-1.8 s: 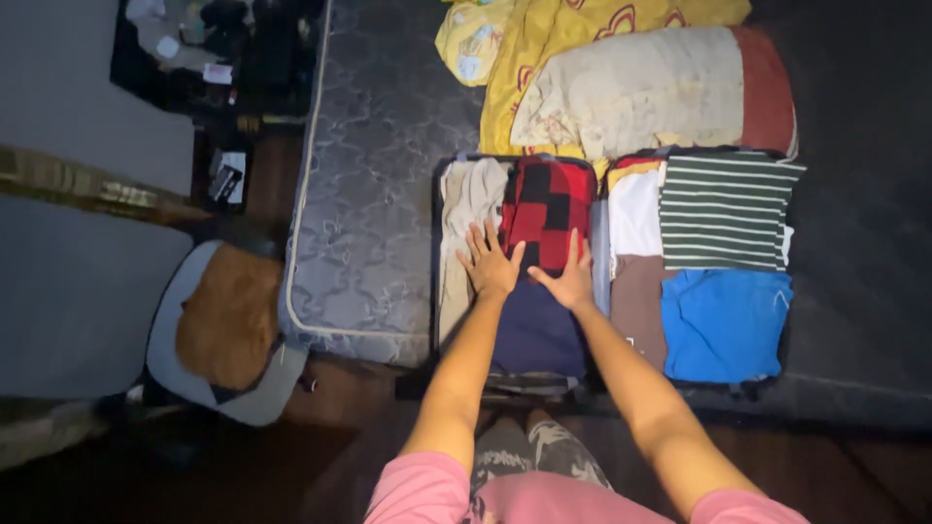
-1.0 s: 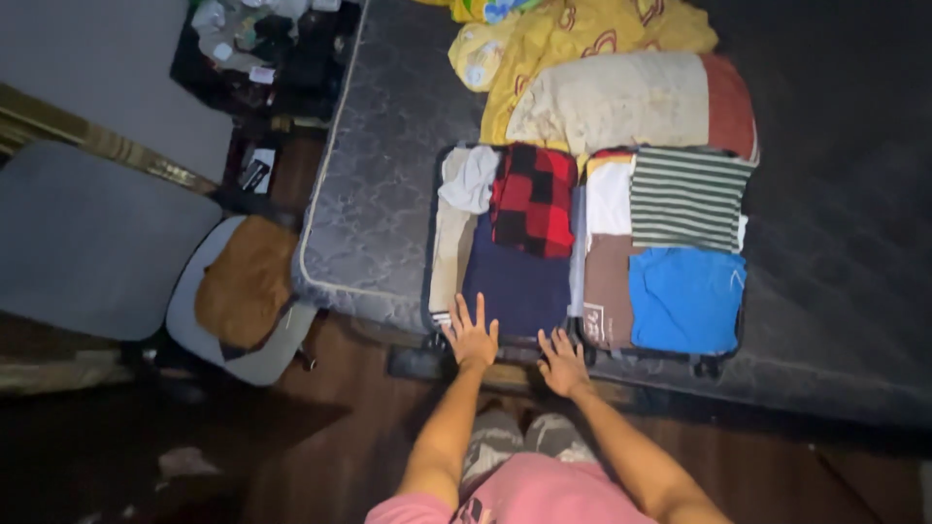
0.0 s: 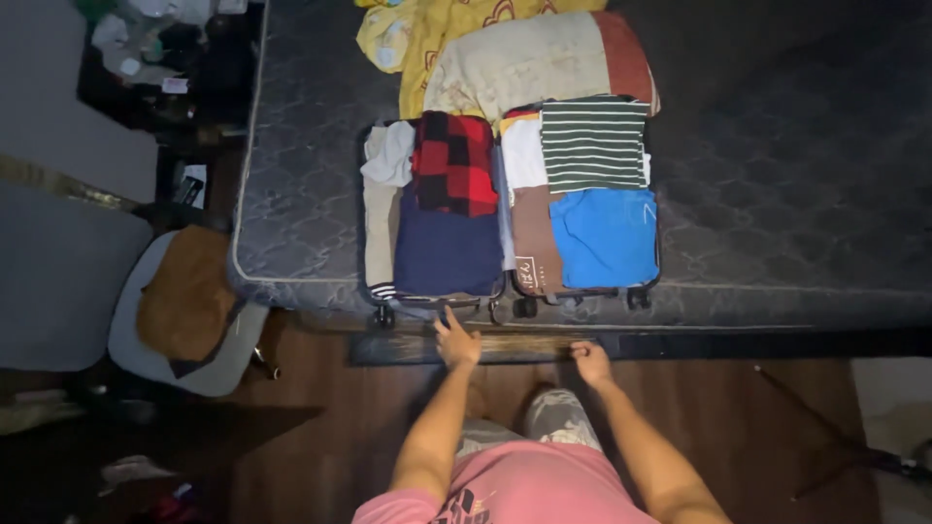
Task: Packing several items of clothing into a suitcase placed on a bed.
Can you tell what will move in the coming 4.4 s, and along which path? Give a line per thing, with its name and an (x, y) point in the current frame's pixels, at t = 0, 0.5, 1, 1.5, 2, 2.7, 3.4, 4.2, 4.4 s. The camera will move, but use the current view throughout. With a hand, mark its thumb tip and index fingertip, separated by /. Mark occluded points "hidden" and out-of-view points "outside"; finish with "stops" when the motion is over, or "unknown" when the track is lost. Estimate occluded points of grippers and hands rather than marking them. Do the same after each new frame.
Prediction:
open suitcase packed with clothes: (507, 208) (507, 208) (507, 208) (507, 208) (507, 208) (507, 208) (493, 194) (469, 176) (466, 162)
left hand: (476, 331)/(443, 304) (521, 292)/(495, 277) (554, 183)/(517, 173) (554, 195)/(518, 178) (551, 204)/(519, 184) (371, 277)/(343, 291) (382, 257)/(380, 272) (369, 249)/(371, 260) (374, 249)/(339, 252)
right hand: (577, 346)/(571, 344) (623, 290)/(639, 276) (586, 192)/(627, 173) (631, 190)/(653, 180) (625, 207)/(641, 202) (417, 248)/(421, 171) (427, 261)/(417, 188) (412, 246)/(417, 179) (410, 253)/(416, 187)

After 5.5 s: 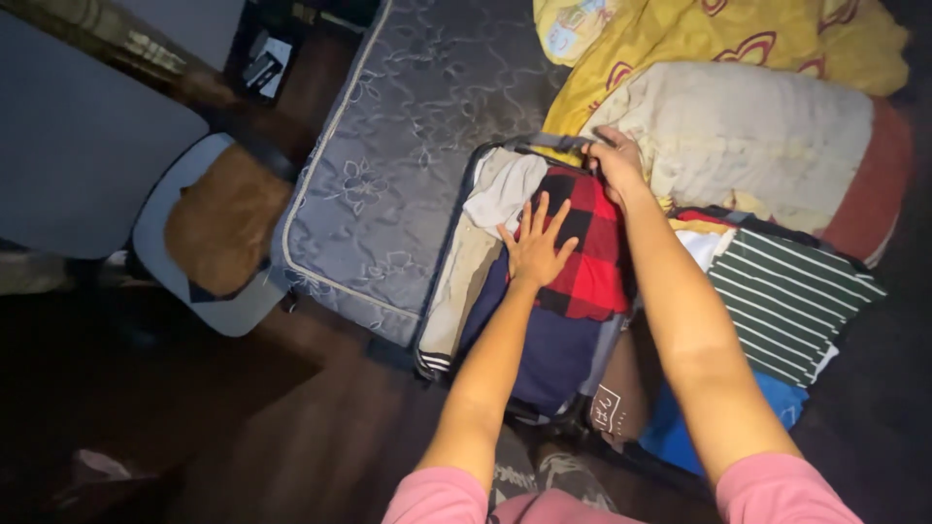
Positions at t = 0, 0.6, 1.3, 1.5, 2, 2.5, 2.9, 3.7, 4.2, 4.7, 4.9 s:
gray elastic strap with buckle: (561, 143) (569, 226) (554, 231) (564, 221) (566, 240) (563, 239) (584, 233) (568, 246) (545, 242) (529, 228) (528, 238)
gray elastic strap with buckle: (537, 390) (537, 390) (537, 390) (537, 390) (537, 390) (537, 390) (537, 390) (537, 390) (537, 390) (537, 390) (484, 343)
left hand: (576, 241)/(569, 200) (559, 184)/(558, 201) (555, 216)/(553, 220) (555, 221)/(554, 218) (565, 240)/(550, 227) (561, 239)/(572, 238) (577, 230)/(588, 244) (569, 254)/(576, 264) (475, 291)/(478, 292) (488, 321)/(480, 308) (500, 316)/(479, 306)
right hand: (592, 148)/(597, 124) (571, 233)/(574, 231) (577, 239)/(578, 233) (577, 217)/(578, 219) (571, 227)/(566, 232) (572, 230)/(560, 243) (585, 231)/(590, 240) (567, 241)/(563, 252) (538, 242)/(539, 254) (522, 233)/(523, 245) (520, 240)/(522, 250)

